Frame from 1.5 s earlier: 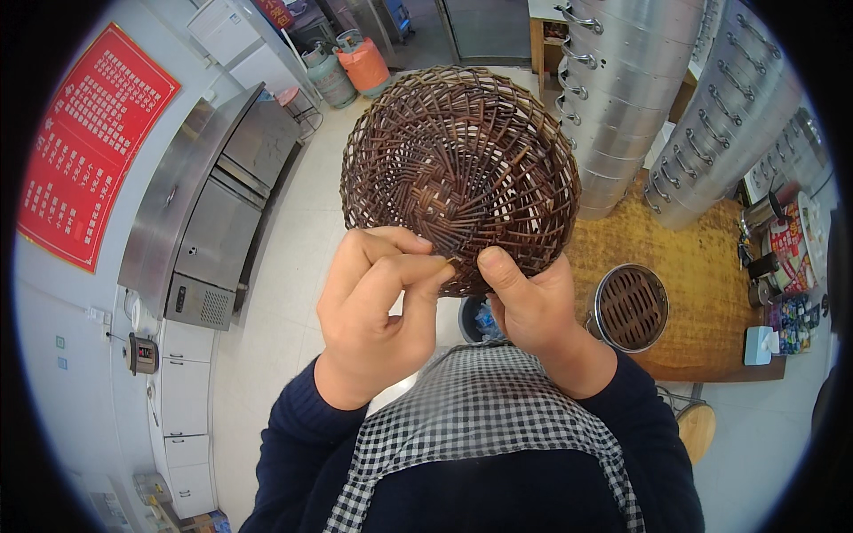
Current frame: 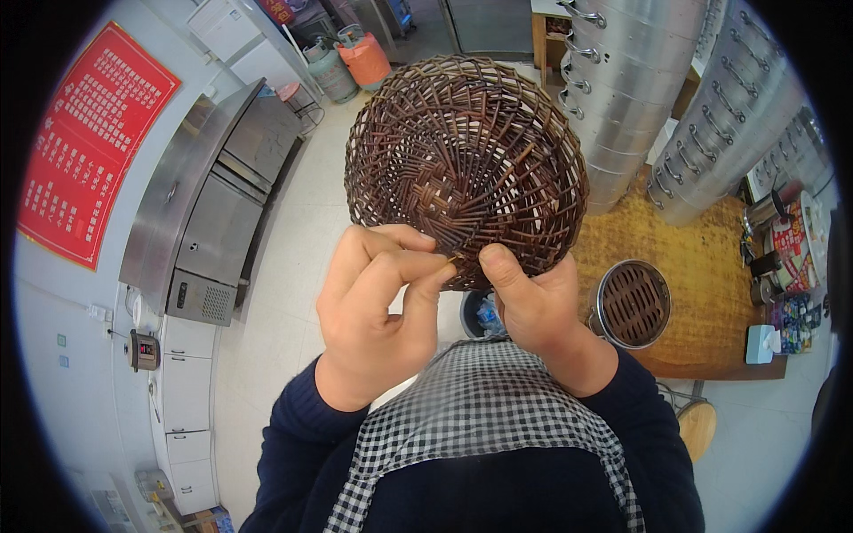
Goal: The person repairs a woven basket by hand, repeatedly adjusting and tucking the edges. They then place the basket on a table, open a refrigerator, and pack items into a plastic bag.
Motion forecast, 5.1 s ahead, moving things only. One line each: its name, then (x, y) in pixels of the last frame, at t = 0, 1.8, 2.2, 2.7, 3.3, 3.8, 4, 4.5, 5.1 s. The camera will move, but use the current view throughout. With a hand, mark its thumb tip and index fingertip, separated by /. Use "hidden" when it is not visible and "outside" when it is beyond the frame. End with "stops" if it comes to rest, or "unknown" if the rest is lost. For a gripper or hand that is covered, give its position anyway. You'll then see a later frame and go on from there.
round brown wicker basket: (467, 169) (464, 154) (421, 166) (438, 178) (453, 178) (451, 178) stops
thin wooden toothpick: (452, 260) hidden (351, 208) (442, 251) (446, 278) (445, 259) (445, 261) stops
left hand: (439, 263)/(438, 266) (414, 262)/(408, 250) (351, 223)/(344, 210) (425, 268)/(417, 253) (431, 282)/(427, 269) (432, 266)/(425, 261) (431, 271)/(424, 264) (421, 271)/(414, 262) (423, 270)/(417, 263)
right hand: (488, 246)/(469, 227) (530, 202)/(500, 165) (522, 218)/(469, 188) (474, 236)/(449, 217) (475, 237)/(452, 224) (468, 248)/(450, 236) (466, 253)/(445, 240) (472, 246)/(447, 227) (468, 245)/(445, 230)

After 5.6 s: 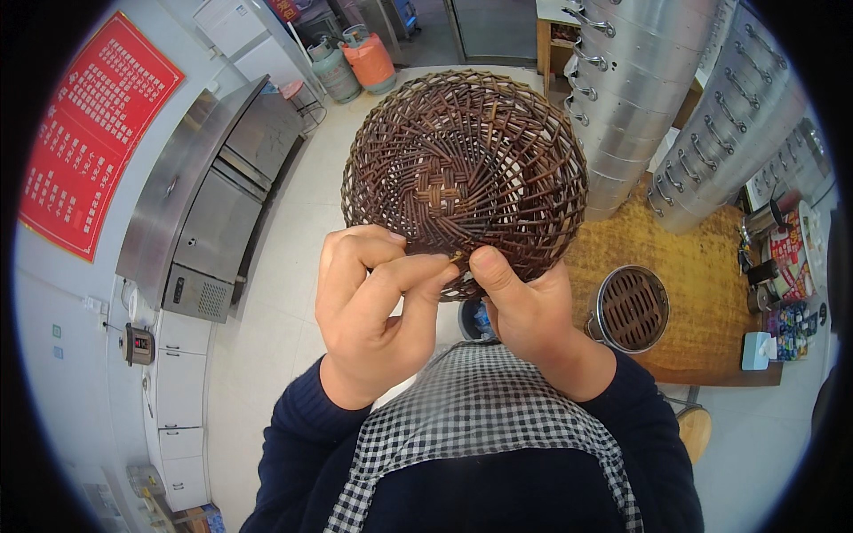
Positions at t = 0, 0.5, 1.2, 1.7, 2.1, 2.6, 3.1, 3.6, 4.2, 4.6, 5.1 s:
round brown wicker basket: (464, 181) (459, 188) (453, 191) (460, 176) (463, 174) (463, 176) (473, 171) (475, 176) (476, 175) (479, 163) (480, 158)
thin wooden toothpick: (454, 259) (448, 262) (443, 257) (438, 252) (442, 251) (447, 250) (452, 248) (457, 253) (462, 255) (467, 253) (471, 250)
left hand: (442, 269)/(436, 262) (440, 273)/(431, 263) (411, 275)/(428, 265) (423, 259)/(419, 251) (420, 268)/(427, 256) (431, 258)/(426, 254) (436, 255)/(434, 251) (435, 255)/(434, 251) (439, 262)/(442, 256) (441, 288)/(439, 275) (446, 263)/(451, 251)
right hand: (480, 250)/(456, 234) (477, 257)/(452, 242) (469, 259)/(447, 243) (475, 249)/(447, 230) (469, 257)/(449, 236) (468, 262)/(449, 237) (480, 250)/(457, 227) (479, 253)/(461, 229) (470, 258)/(462, 233) (512, 215)/(476, 187) (517, 217)/(474, 205)

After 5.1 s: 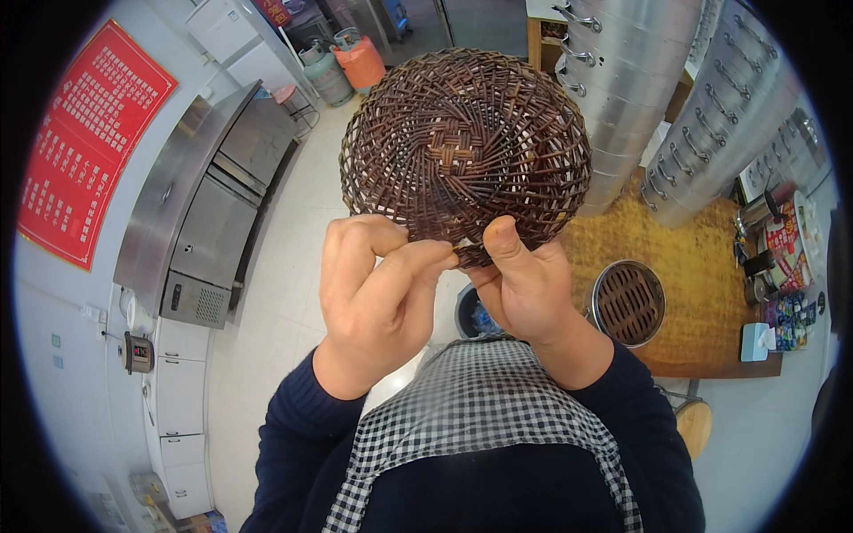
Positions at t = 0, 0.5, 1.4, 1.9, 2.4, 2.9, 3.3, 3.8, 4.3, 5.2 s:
round brown wicker basket: (465, 156) (467, 155) (468, 162) (466, 161) (468, 161) (466, 162) (479, 158) (504, 145) (500, 140) (410, 150)
thin wooden toothpick: (460, 248) (461, 251) (469, 265) (464, 262) (467, 267) (471, 253) (458, 245) (442, 236) (445, 228) hidden
left hand: (435, 261)/(439, 248) (440, 259)/(442, 251) (446, 269)/(451, 263) (444, 267)/(446, 262) (447, 274)/(448, 267) (451, 266)/(458, 249) (448, 270)/(441, 260) (459, 237)/(444, 231) (463, 232)/(453, 226) (405, 229)/(402, 235)
right hand: (504, 213)/(462, 203) (498, 219)/(464, 228) (494, 221)/(455, 208) (487, 230)/(450, 212) (491, 225)/(454, 214) (499, 220)/(460, 213) (513, 206)/(474, 175) (492, 224)/(472, 201) (501, 215)/(485, 189) (425, 196)/(427, 207)

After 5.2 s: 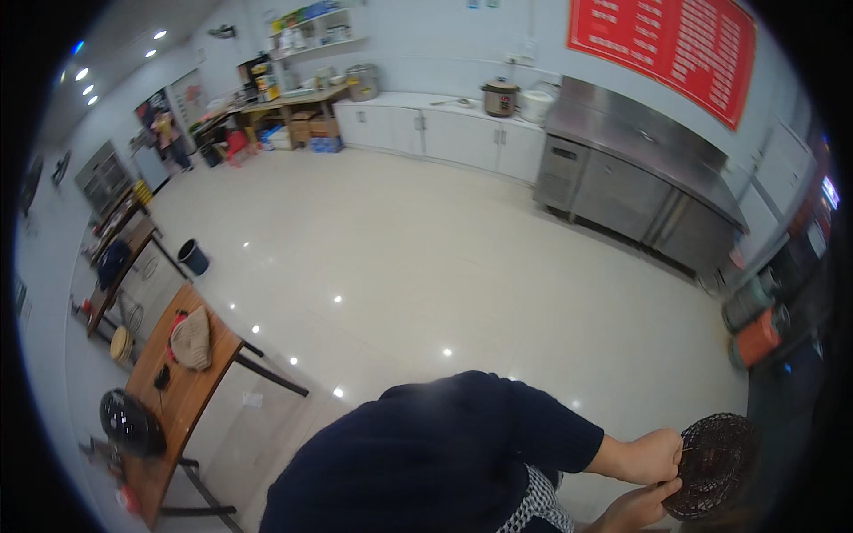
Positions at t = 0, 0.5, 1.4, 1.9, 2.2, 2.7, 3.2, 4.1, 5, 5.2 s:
round brown wicker basket: (712, 465) (697, 414) (636, 328) (572, 307) (583, 320) (599, 304) (662, 354) (704, 404) (698, 385) (695, 376)
thin wooden toothpick: hidden hidden hidden hidden hidden hidden (637, 372) hidden (656, 403) (652, 392)
left hand: (669, 470)/(666, 468) (653, 433)/(647, 430) (605, 349)/(600, 351) (198, 216)/(180, 192) (172, 213)/(169, 213) (425, 225)/(422, 233) (620, 364)/(632, 358) (627, 430)/(649, 437) (652, 407)/(662, 399) (649, 401)/(655, 388)
right hand: (683, 480)/(668, 473) (672, 437)/(646, 434) (633, 354)/(619, 346) (586, 322)/(577, 317) (598, 333)/(589, 330) (607, 325)/(601, 308) (661, 381)/(655, 356) (693, 437)/(680, 426) (675, 422)/(667, 406) (657, 412)/(663, 399)

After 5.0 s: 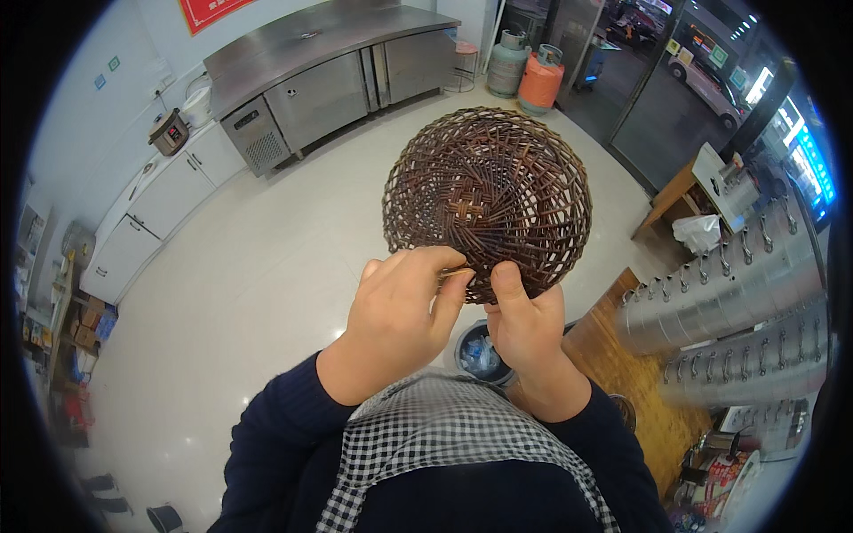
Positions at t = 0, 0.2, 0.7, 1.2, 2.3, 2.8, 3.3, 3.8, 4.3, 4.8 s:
round brown wicker basket: (486, 204) (477, 195) (417, 183) (406, 210) (429, 211) (431, 210) (431, 215) (425, 219) stops
thin wooden toothpick: (456, 272) (440, 267) hidden hidden hidden (423, 259) (419, 261) (421, 265) (419, 263) (428, 266)
left hand: (458, 278)/(455, 264) (447, 276)/(438, 261) (399, 264)/(384, 256) (381, 311)/(372, 296) (396, 268)/(406, 252) (405, 264)/(407, 259) (401, 269)/(403, 262) (403, 274)/(401, 265) (409, 272)/(404, 269) (417, 278)/(410, 272)
right hand: (500, 264)/(475, 255) (472, 270)/(467, 248) (454, 227)/(435, 211) (441, 220)/(415, 213) (445, 251)/(420, 247) (444, 252)/(419, 248) (443, 255)/(421, 264) (440, 260)/(416, 260) (445, 257)/(419, 257) (448, 255)/(425, 256)

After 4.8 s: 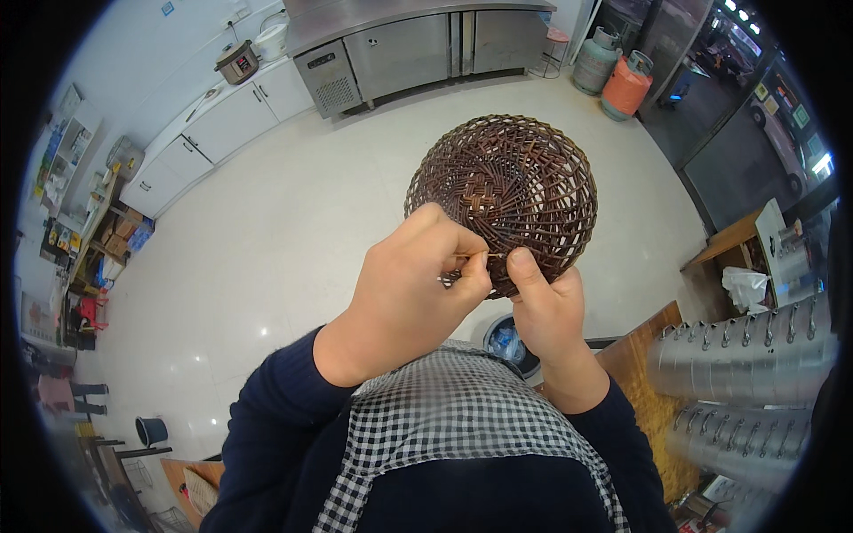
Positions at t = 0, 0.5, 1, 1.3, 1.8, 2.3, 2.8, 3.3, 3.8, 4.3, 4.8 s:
round brown wicker basket: (501, 205) (480, 207) (463, 198) (478, 179) (491, 182) (473, 179) (479, 126) (533, 133) (545, 119) (475, 132) (475, 138)
thin wooden toothpick: (492, 255) (480, 259) (453, 235) (466, 239) (483, 241) (458, 244) hidden hidden hidden (419, 242) (411, 244)
left hand: (475, 265)/(470, 257) (466, 269)/(463, 259) (440, 244)/(440, 232) (443, 249)/(451, 232) (456, 251)/(466, 236) (432, 250)/(439, 237) (403, 270)/(433, 248) (417, 279)/(425, 258) (469, 258)/(478, 180) (438, 231)/(432, 217) (423, 230)/(415, 218)
right hand: (516, 247)/(489, 241) (503, 252)/(473, 248) (484, 236)/(456, 233) (494, 235)/(464, 219) (505, 239)/(475, 223) (497, 224)/(464, 206) (500, 207)/(475, 163) (524, 206)/(519, 188) (548, 182)/(521, 167) (495, 204)/(472, 171) (455, 211)/(460, 181)

